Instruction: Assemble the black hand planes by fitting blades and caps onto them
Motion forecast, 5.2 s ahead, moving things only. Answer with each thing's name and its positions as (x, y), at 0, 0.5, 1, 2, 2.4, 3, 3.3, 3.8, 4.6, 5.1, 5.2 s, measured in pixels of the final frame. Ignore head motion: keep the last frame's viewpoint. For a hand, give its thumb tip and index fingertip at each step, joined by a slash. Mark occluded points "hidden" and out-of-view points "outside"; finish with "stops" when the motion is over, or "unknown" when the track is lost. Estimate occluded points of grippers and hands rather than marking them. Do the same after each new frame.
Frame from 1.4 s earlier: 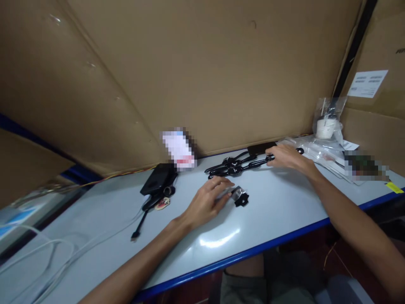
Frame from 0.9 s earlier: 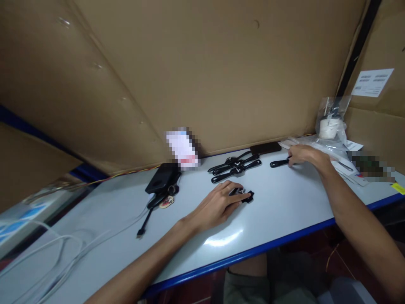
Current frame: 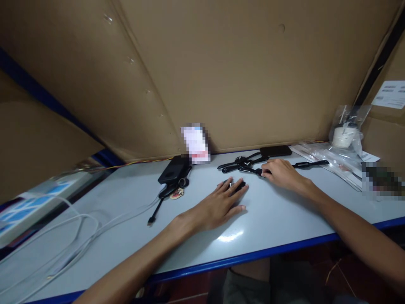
black hand plane body: (271, 176) (266, 174) (262, 178) (247, 191) (249, 192) (246, 192) (246, 192) stops
small black cap: (240, 185) (229, 178) stops
flat steel blade: (223, 184) (211, 180) (209, 175) stops
left hand: (243, 210)/(248, 187) (235, 197)/(238, 178) (234, 191)/(237, 175) (240, 197)/(245, 186) (240, 196)/(245, 188) (239, 197)/(243, 190) (240, 196)/(243, 191) stops
right hand: (263, 172)/(263, 176) (264, 172)/(266, 176) (269, 179)/(268, 184) (254, 186)/(247, 185) (255, 181)/(251, 182) (245, 186)/(249, 193) (244, 187)/(248, 196) (242, 188)/(247, 197) (242, 187)/(244, 196) (241, 187)/(245, 197) (240, 188)/(246, 199)

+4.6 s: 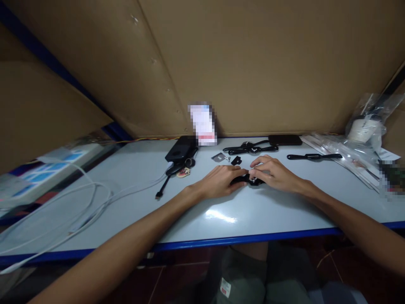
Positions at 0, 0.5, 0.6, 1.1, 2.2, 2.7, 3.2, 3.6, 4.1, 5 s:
black hand plane body: (254, 179) (251, 180) (251, 179) (246, 174) (251, 171) (282, 164) (289, 163) (308, 166) stops
black hand plane body: (254, 149) (254, 149) (254, 149) (254, 149) (254, 149) (254, 149) (254, 149) (254, 149) (257, 154) (250, 173)
small black cap: (254, 180) (252, 180) (252, 180) (248, 177) (249, 186) (251, 185) (226, 166) (207, 157) stops
left hand: (245, 183)/(247, 178) (245, 182)/(247, 179) (244, 182)/(247, 179) (240, 177)/(244, 171) (245, 173)/(248, 168) (250, 185)/(257, 183) (229, 168)/(234, 163) (247, 176)/(251, 159) (228, 164)/(234, 162) (243, 170)/(243, 165)
right hand: (249, 173)/(250, 181) (248, 173)/(251, 183) (247, 173)/(252, 185) (256, 182)/(253, 185) (257, 170)/(250, 171) (295, 159)/(289, 162) (269, 172)/(268, 174) (262, 162)/(260, 149) (266, 158)/(267, 160) (275, 156)/(269, 152)

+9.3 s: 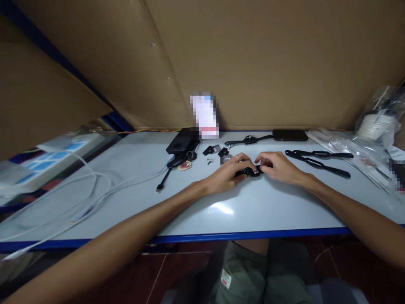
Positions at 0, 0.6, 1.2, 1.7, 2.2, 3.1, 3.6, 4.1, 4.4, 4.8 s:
left hand: (245, 175)/(255, 172) (243, 175)/(254, 175) (243, 175)/(255, 177) (244, 175)/(253, 175) (244, 175)/(255, 174) (244, 174)/(255, 177) (246, 175)/(254, 172) (246, 174)/(262, 169) (253, 173)/(256, 173) (245, 167)/(245, 172)
right hand: (264, 167)/(256, 167) (263, 166)/(254, 165) (262, 165)/(254, 163) (263, 165)/(254, 164) (263, 165)/(254, 164) (263, 165)/(253, 163) (263, 165)/(253, 161) (264, 165)/(253, 161) (263, 165)/(252, 163) (256, 169)/(249, 168)

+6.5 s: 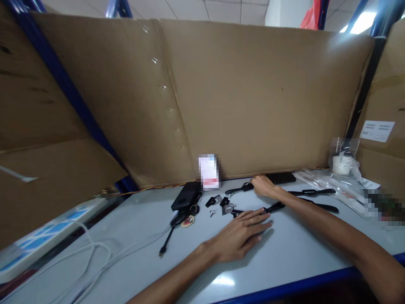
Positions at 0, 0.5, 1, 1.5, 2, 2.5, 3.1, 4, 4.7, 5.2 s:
black hand plane body: (259, 211) (247, 205) (235, 196) stops
black hand plane body: (247, 187) (258, 176) (268, 212) (256, 214) stops
left hand: (260, 239)/(274, 226) (258, 231)/(262, 211) (241, 210)/(245, 198) (249, 219)/(252, 213) (249, 218)/(253, 215) (249, 218)/(252, 216) (248, 217)/(252, 215) (248, 218)/(252, 213) (249, 219)/(252, 204) (249, 219)/(252, 205)
right hand: (257, 188)/(252, 187) (265, 186)/(264, 184) (280, 215)/(275, 213) (268, 215)/(260, 211) (265, 216)/(258, 215) (264, 216)/(258, 214) (262, 215)/(259, 213) (260, 217)/(258, 214) (262, 217)/(253, 212) (259, 217)/(253, 214)

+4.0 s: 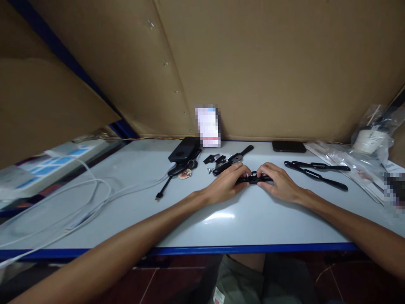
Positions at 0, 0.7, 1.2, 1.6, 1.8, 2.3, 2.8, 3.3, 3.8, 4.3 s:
left hand: (247, 182)/(252, 178) (247, 182)/(253, 169) (247, 182)/(253, 170) (247, 182)/(253, 170) (248, 183)/(253, 170) (248, 183)/(254, 170) (249, 183)/(254, 171) (248, 182)/(252, 175) (251, 185)/(255, 178) (250, 184)/(249, 181)
right hand: (260, 182)/(258, 179) (261, 183)/(252, 176) (258, 183)/(252, 179) (257, 180)/(254, 178) (256, 181)/(251, 179) (259, 175)/(251, 177) (256, 176)/(251, 170) (262, 167)/(262, 169) (266, 167)/(263, 168) (255, 188)/(246, 172)

